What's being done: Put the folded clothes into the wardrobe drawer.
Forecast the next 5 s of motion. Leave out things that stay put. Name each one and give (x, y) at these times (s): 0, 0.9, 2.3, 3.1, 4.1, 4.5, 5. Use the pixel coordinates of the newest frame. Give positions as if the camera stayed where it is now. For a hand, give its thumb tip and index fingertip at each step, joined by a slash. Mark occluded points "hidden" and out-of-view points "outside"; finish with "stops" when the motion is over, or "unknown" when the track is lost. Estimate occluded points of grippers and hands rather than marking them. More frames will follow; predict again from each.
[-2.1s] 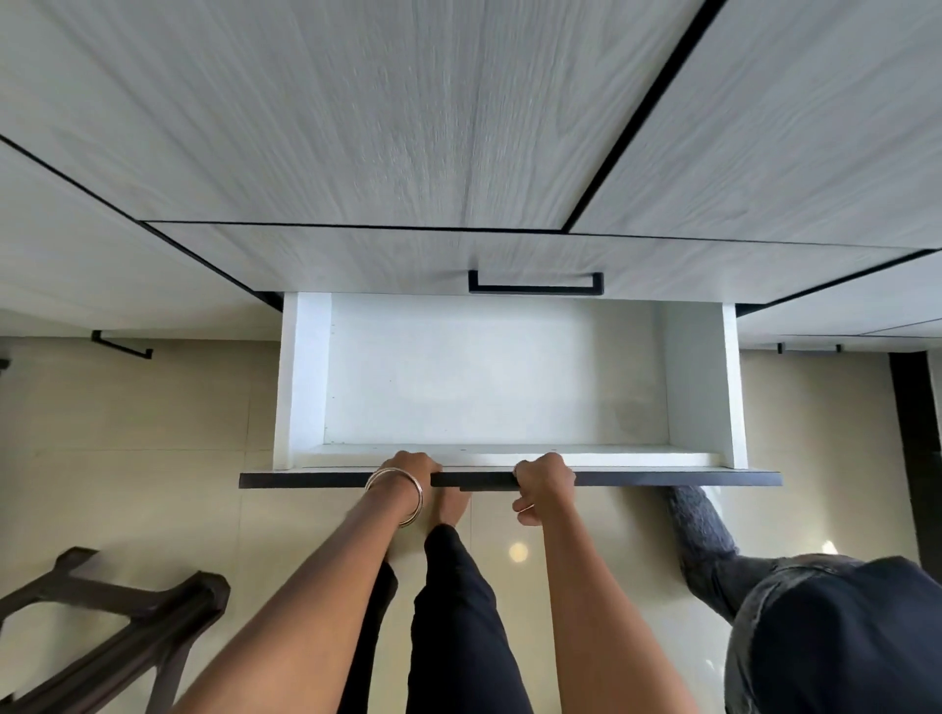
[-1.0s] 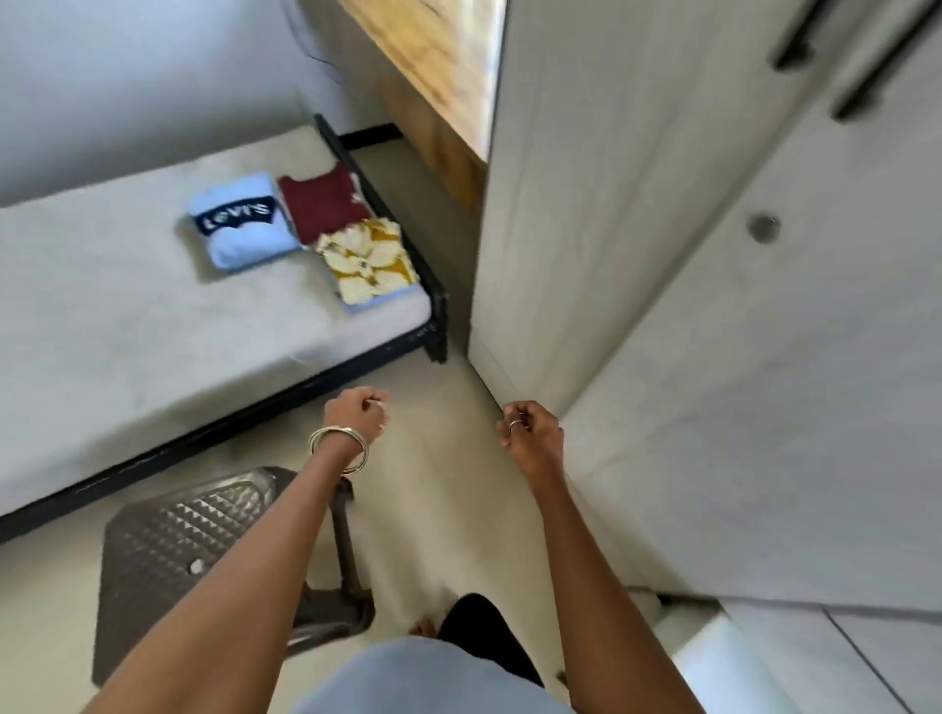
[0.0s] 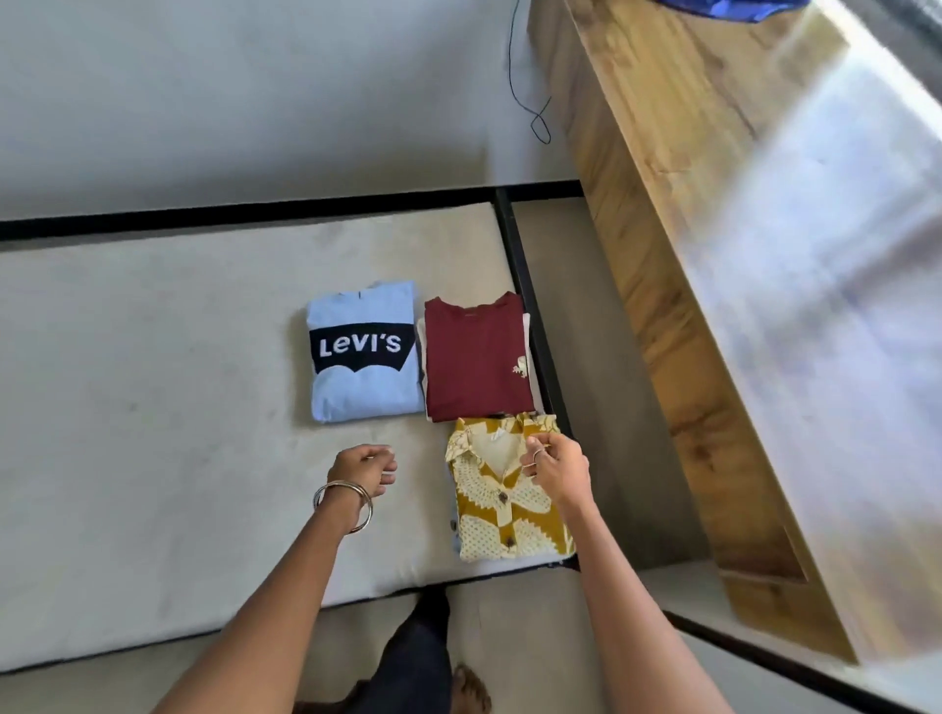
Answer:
folded maroon and white T-shirt stack: (477, 356) (472, 351) outside hidden outside outside outside
left hand: (394, 448)/(397, 448) (446, 334)/(446, 355) outside unknown
right hand: (529, 434)/(521, 442) (498, 351)/(503, 363) outside unknown

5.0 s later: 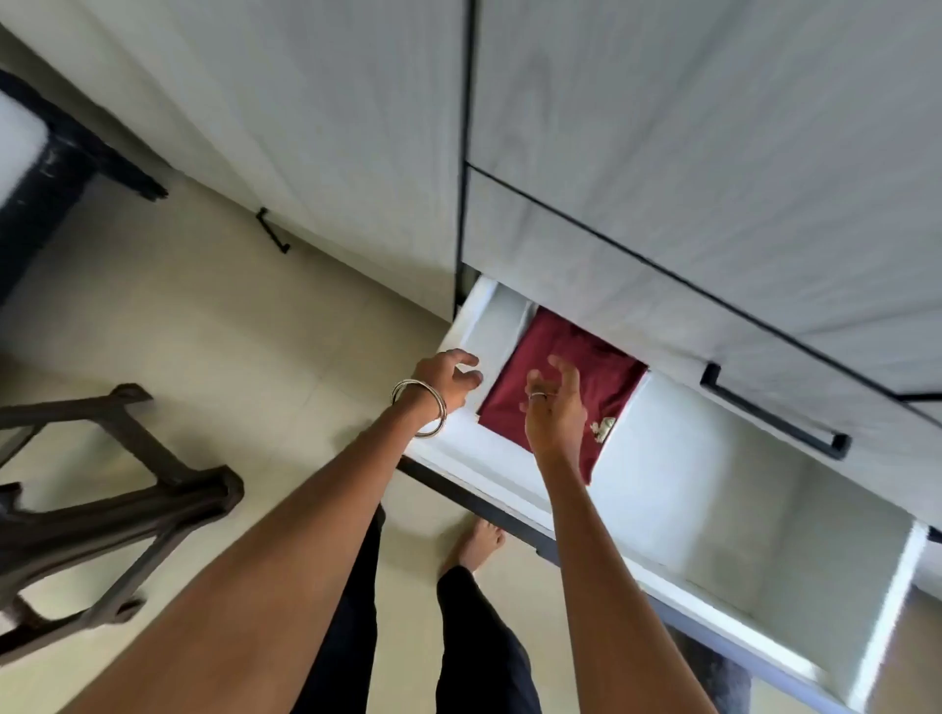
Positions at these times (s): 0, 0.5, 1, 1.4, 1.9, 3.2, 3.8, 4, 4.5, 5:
folded light blue Levi's hoodie: hidden outside outside outside outside outside outside outside outside (152, 389)
left hand: (469, 373)/(467, 364) outside outside outside outside outside outside outside outside (190, 220)/(250, 291)
right hand: (533, 381)/(541, 357) outside outside outside outside outside outside outside outside (170, 496)/(192, 472)

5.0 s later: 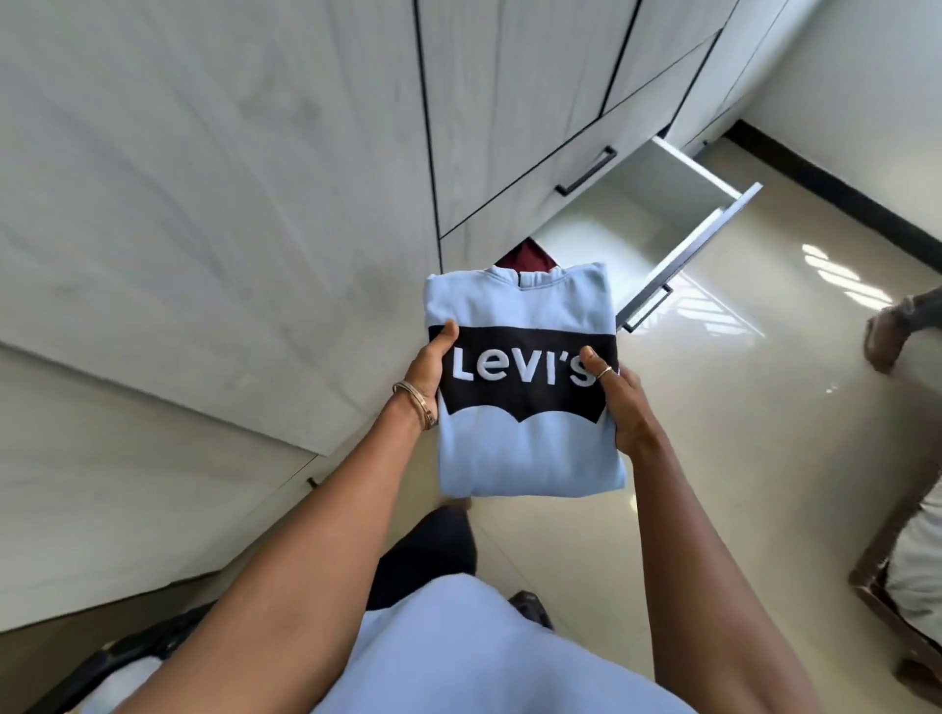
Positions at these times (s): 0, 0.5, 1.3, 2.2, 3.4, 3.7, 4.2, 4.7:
upper white drawer with grey front: (626, 243) (626, 243) (626, 243) (626, 243) (564, 231) (555, 236) stops
lower white drawer with grey front: hidden hidden hidden hidden hidden (570, 243) (549, 272) (561, 273)
folded light blue Levi's hoodie: (525, 380) (630, 262) (632, 222) (601, 231) hidden hidden hidden hidden
left hand: (467, 318)/(487, 334) (587, 224)/(594, 237) (603, 217)/(602, 231) (599, 251)/(576, 246) (556, 256)/(551, 243) (548, 266)/(541, 242) (548, 314)/(537, 288) (563, 319)/(556, 309)
right hand: (586, 347)/(573, 356) (677, 225)/(663, 240) (646, 196)/(643, 199) (633, 224)/(637, 215) (606, 212)/(605, 209) (598, 218)/(586, 214) (572, 292)/(552, 273) (582, 303)/(574, 294)

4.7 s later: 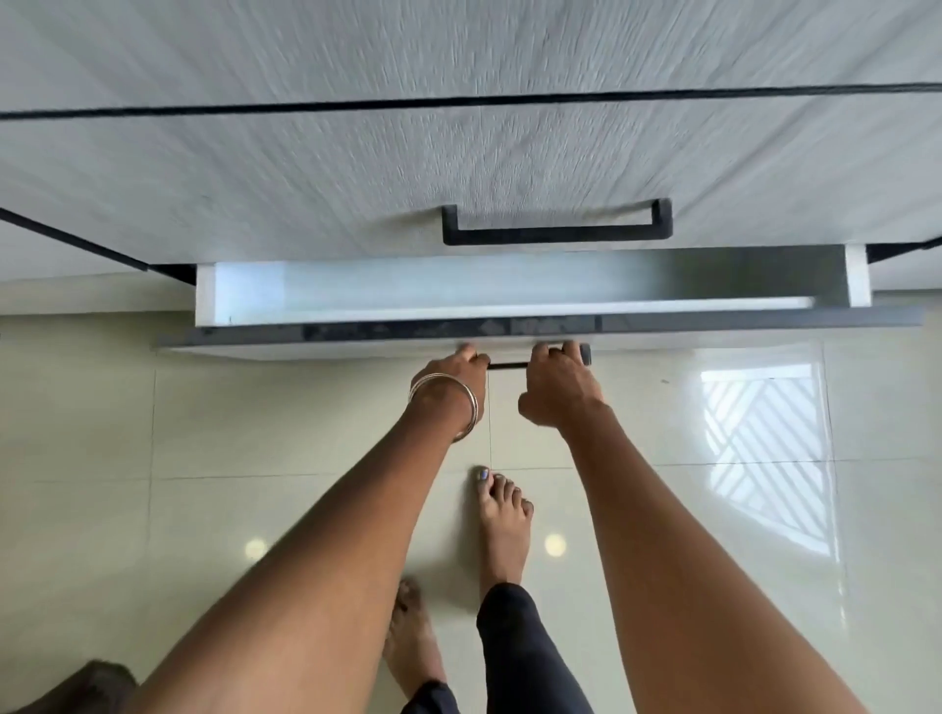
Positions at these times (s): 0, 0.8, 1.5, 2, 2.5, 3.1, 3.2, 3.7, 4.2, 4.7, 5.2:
lower white drawer with grey front: (533, 306) (531, 397) (584, 349) stops
left hand: (459, 397)/(481, 362) (388, 566)/(403, 513) unknown
right hand: (534, 395)/(544, 360) (515, 552)/(511, 526) unknown

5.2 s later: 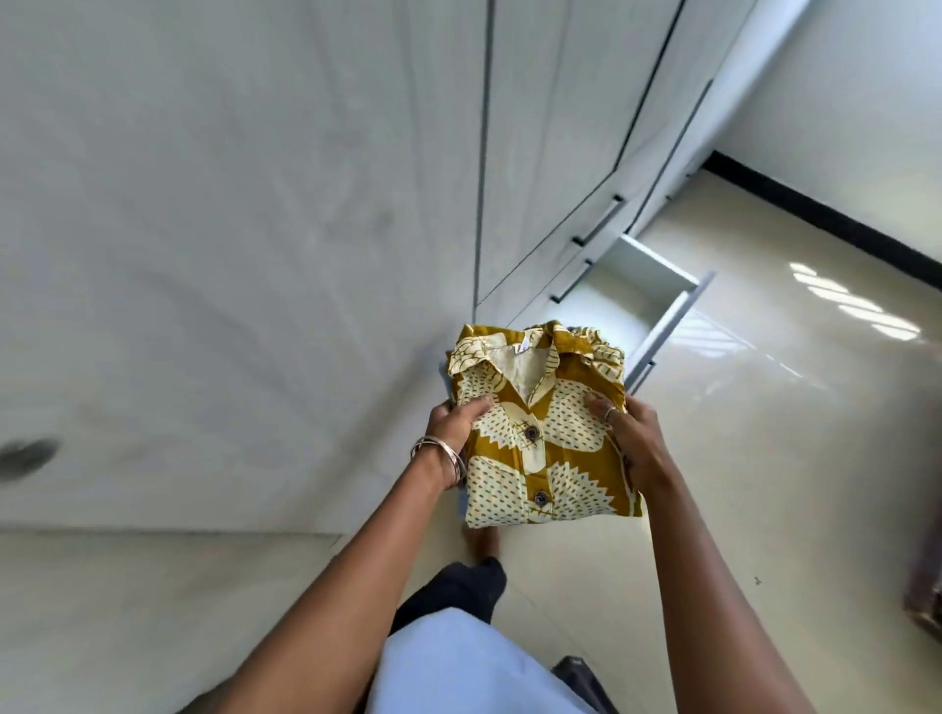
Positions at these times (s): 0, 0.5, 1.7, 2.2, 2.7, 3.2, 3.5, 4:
lower white drawer with grey front: (626, 306) (626, 306) (626, 306) (626, 306) (601, 337) (586, 326) (573, 318) (550, 323)
folded yellow patterned and blue shirt stack: (542, 427) (640, 292) (587, 322) (592, 317) (592, 317) (592, 317) (592, 317) hidden
left hand: (496, 402)/(490, 407) (587, 308)/(563, 331) (544, 364)/(532, 364) (556, 375)/(534, 378) (618, 403)/(589, 381) (586, 375)/(577, 390) (556, 368)/(560, 372) (548, 343)/(539, 332)
right hand: (587, 399)/(586, 397) (658, 303)/(656, 307) (574, 342)/(560, 328) (589, 344)/(591, 339) (646, 363)/(624, 356) (621, 340)/(625, 336) (592, 321)/(587, 319) (564, 310)/(560, 300)

